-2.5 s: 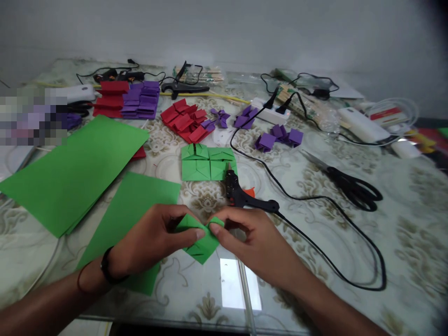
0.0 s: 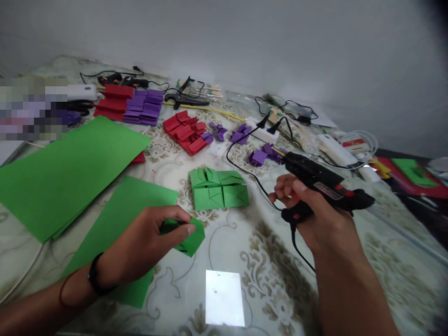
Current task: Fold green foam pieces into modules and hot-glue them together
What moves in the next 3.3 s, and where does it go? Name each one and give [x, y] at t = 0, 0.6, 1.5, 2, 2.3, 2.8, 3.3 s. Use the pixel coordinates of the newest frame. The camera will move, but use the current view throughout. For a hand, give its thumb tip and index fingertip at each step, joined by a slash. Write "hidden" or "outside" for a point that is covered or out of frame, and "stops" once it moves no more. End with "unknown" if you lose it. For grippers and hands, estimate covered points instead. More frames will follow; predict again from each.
black hot glue gun: [322, 183] [367, 182] [250, 233] [248, 231] [249, 231] [251, 231] [258, 232]
left hand: [195, 225]/[191, 236] [193, 218]/[185, 229] [190, 218]/[191, 228] [190, 219]/[192, 230] [190, 220]/[191, 228] [190, 219]/[191, 229] [190, 217]/[188, 226]
right hand: [292, 179]/[291, 195] [333, 173]/[329, 189] [221, 236]/[222, 225] [217, 233]/[222, 243] [221, 233]/[229, 249] [218, 232]/[223, 247] [224, 236]/[223, 222]

